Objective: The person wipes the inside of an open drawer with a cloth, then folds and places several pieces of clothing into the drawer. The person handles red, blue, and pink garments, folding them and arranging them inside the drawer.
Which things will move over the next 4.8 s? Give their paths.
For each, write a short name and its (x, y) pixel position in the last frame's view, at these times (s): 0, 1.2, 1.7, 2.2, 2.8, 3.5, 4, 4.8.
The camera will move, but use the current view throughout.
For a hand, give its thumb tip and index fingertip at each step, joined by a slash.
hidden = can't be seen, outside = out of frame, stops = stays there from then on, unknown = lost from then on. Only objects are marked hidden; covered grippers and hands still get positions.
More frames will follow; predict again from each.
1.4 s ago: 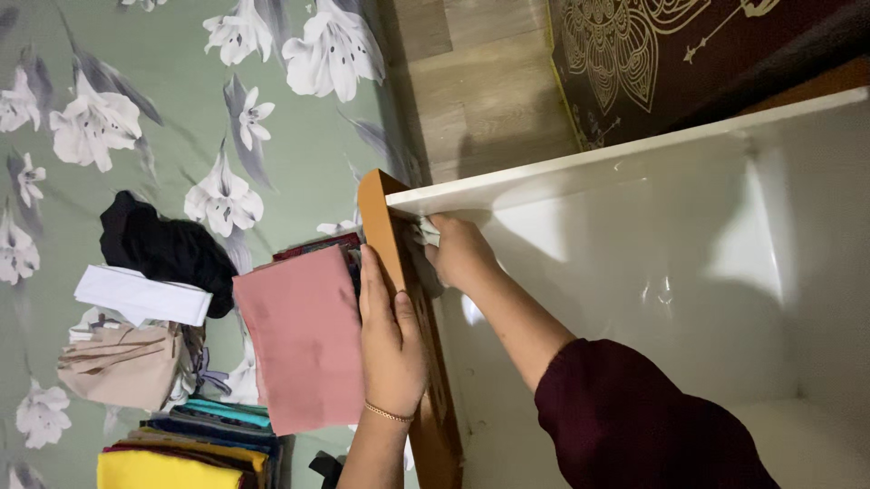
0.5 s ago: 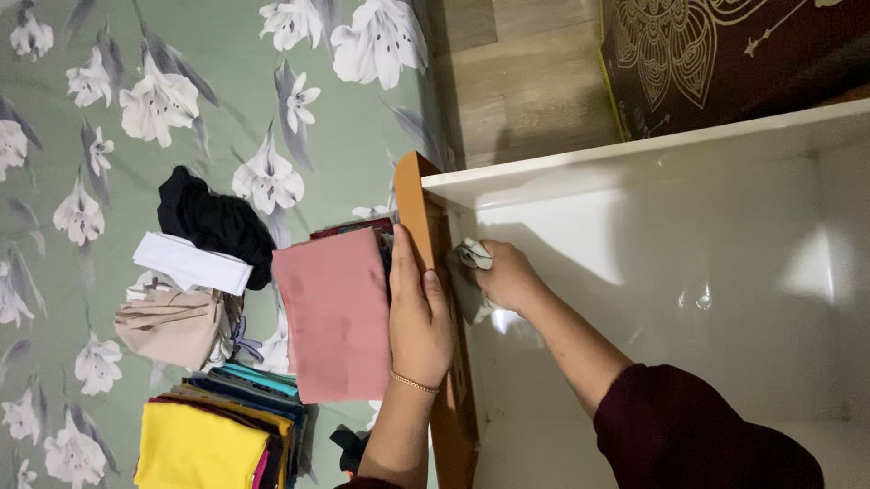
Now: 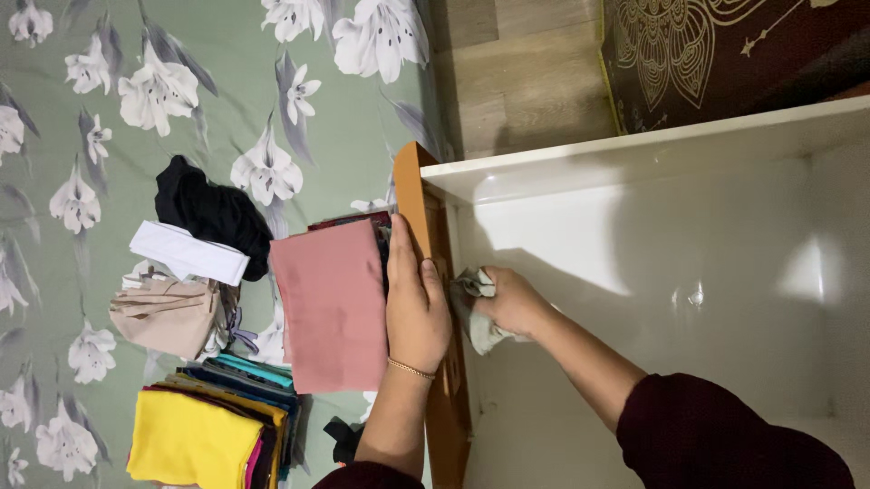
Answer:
pale green wiping cloth: (478, 307) (482, 411) (479, 218) (461, 225) (462, 246) (468, 294) (476, 345) (482, 306)
right hand: (479, 305)/(470, 285) (487, 423)/(481, 385) (483, 235)/(485, 198) (474, 230)/(466, 198) (480, 243)/(471, 224) (480, 295)/(468, 276) (492, 349)/(487, 336) (484, 317)/(483, 284)

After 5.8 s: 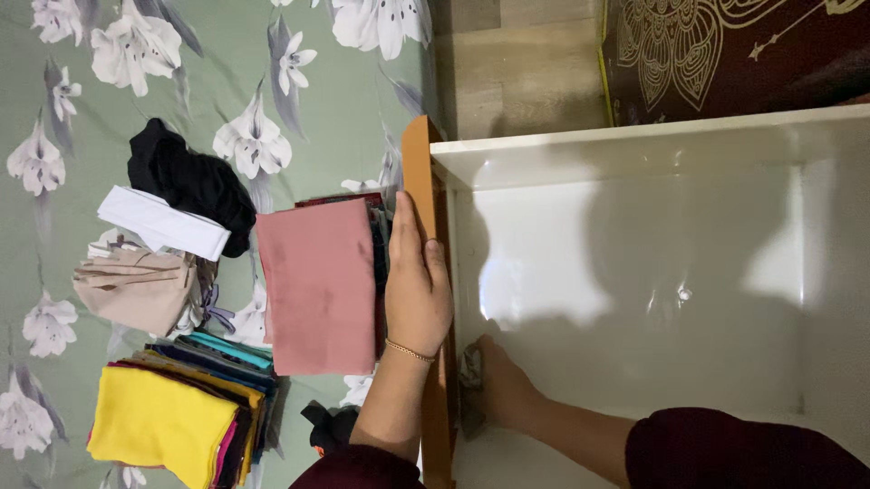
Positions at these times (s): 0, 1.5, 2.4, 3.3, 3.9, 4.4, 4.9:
pale green wiping cloth: (470, 380) (474, 369) (470, 229) (497, 218) (526, 207) (438, 106) (434, 235)
left hand: (429, 241)/(397, 190) (430, 239)/(397, 187) (427, 240)/(397, 188) (434, 242)/(402, 191) (435, 250)/(402, 203) (443, 275)/(436, 239) (374, 278)/(437, 242)
right hand: (461, 398)/(476, 350) (475, 384)/(481, 346) (464, 237)/(473, 212) (461, 396)/(466, 343) (517, 246)/(517, 189) (464, 138)/(414, 97) (455, 269)/(420, 221)

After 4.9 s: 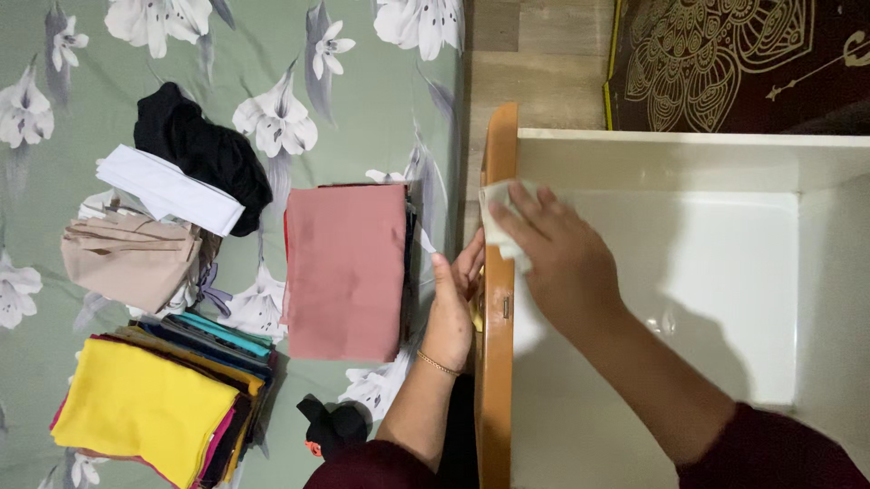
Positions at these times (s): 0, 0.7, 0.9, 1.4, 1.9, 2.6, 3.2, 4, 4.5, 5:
pale green wiping cloth: (503, 217) (511, 431) (523, 458) (507, 129) (494, 263) (519, 465) (580, 402) (412, 388) (440, 408) (419, 373)
left hand: (434, 255)/(484, 231) (431, 252)/(485, 231) (436, 251)/(485, 232) (434, 250)/(482, 228) (423, 254)/(489, 236) (435, 255)/(481, 233) (438, 307)/(443, 272) (391, 387)/(411, 368) (429, 414)/(417, 401) (413, 377)/(393, 361)
right hand: (515, 251)/(495, 202) (531, 480)/(512, 433) outside/(504, 482) (522, 170)/(496, 111) (515, 296)/(480, 260) outside/(496, 486) (594, 409)/(581, 351) (414, 397)/(440, 342) (453, 408)/(470, 387) (433, 380)/(452, 356)

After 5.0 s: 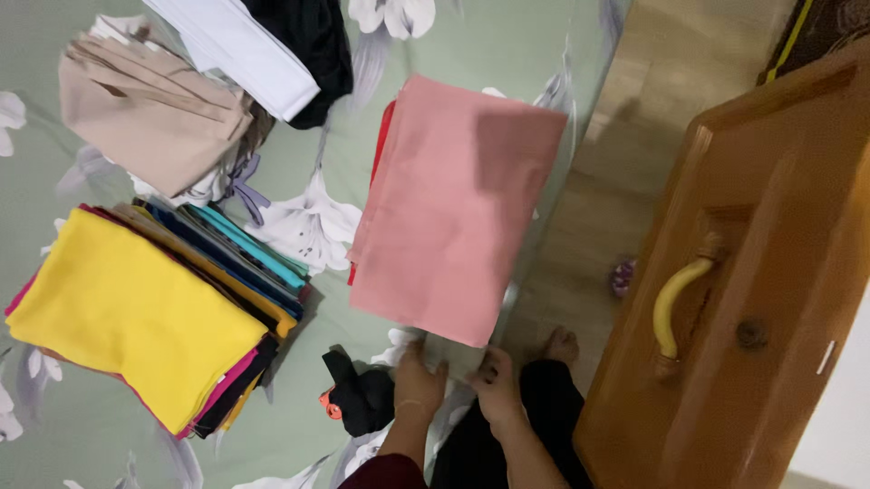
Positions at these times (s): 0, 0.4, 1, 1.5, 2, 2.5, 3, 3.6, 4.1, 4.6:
red garment: (383, 136) (383, 136) (383, 136) (383, 136) (383, 136) (383, 136) (383, 136) (383, 136) (529, 175) (504, 180)
blue checked garment: hidden hidden hidden hidden hidden hidden hidden hidden (532, 202) (512, 191)
pink folded garment: (455, 211) (455, 211) (455, 211) (455, 211) (455, 211) (455, 211) (455, 211) (456, 209) (405, 210) (413, 214)
left hand: (444, 362)/(422, 335) (436, 362)/(422, 337) (443, 285)/(408, 239) (440, 295)/(422, 237) (426, 288)/(421, 238) (425, 290)/(420, 240) (422, 287)/(421, 239) (464, 249)/(422, 218) (401, 226)/(417, 234) (458, 232)/(444, 229)
right hand: (467, 373)/(491, 349) (477, 371)/(500, 347) (520, 298)/(546, 281) (501, 234)/(508, 240) (480, 240)/(499, 217) (497, 244)/(515, 233) (474, 249)/(495, 236) (498, 237)/(500, 218) (505, 230)/(536, 215) (486, 212)/(500, 208)

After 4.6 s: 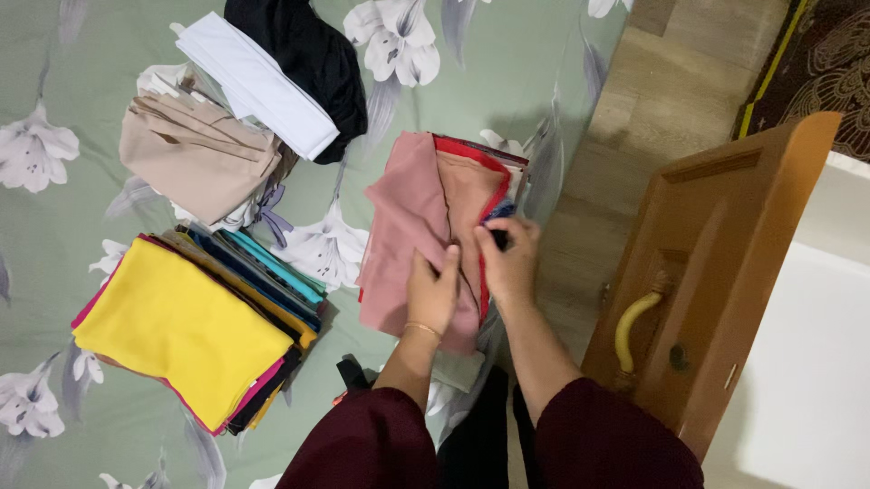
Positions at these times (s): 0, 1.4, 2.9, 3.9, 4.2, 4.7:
red garment: (489, 211) (460, 210) (572, 212) (369, 205) (426, 207) (540, 297)
blue checked garment: (500, 213) (513, 226) (657, 188) (455, 202) (512, 192) (625, 244)
pink folded garment: (412, 238) (358, 220) (424, 229) (416, 244) stops
peach folded garment: (466, 217) (409, 226) hidden hidden hidden hidden
left hand: (452, 250)/(440, 247) (391, 235)/(393, 230) (462, 192)/(459, 180) (400, 229)/(457, 206) (441, 243)/(496, 237) (627, 328)/(573, 287)
right hand: (477, 232)/(490, 228) (478, 220)/(495, 217) (600, 182)/(621, 169) (425, 253)/(454, 201) (484, 238)/(478, 229) (600, 257)/(538, 260)

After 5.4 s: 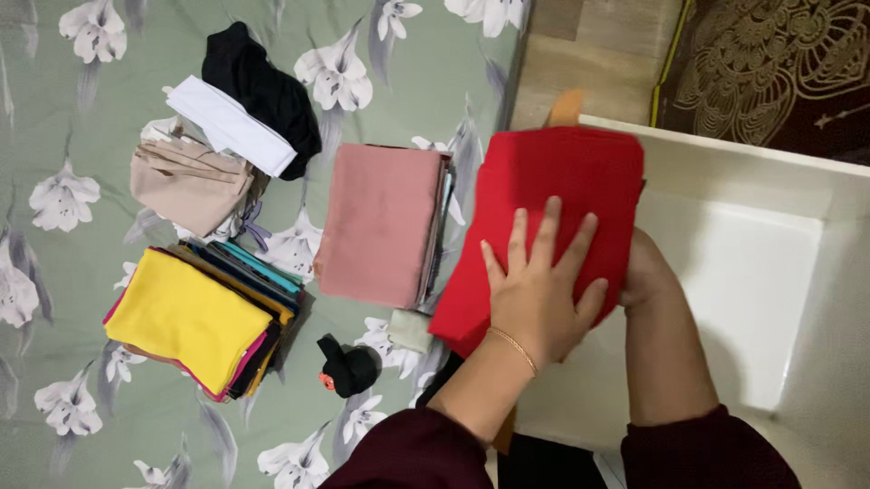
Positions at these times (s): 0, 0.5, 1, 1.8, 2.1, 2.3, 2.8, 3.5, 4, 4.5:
red garment: (546, 231) (546, 244) (551, 266) (561, 251) (570, 246) (570, 241) (569, 230) (598, 223) (577, 270) (584, 271)
blue checked garment: (564, 206) (621, 221) (617, 234) (649, 222) (658, 234) (659, 222) (647, 225) (720, 259) (672, 280) (679, 278)
left hand: (600, 286)/(587, 216) (619, 291)/(556, 218) (635, 291)/(552, 218) (660, 299)/(577, 222) (630, 291)/(596, 213) (642, 274)/(589, 199) (608, 242)/(595, 191) (578, 224)/(591, 214) (567, 262)/(564, 260) (577, 265)/(578, 272)
right hand: (591, 215)/(561, 214) (583, 260)/(560, 252) (581, 260)/(551, 250) (616, 263)/(577, 249) (632, 260)/(595, 243) (637, 250)/(604, 232) (634, 231)/(602, 218) (767, 245)/(735, 241) (721, 269)/(721, 263) (716, 291)/(768, 277)

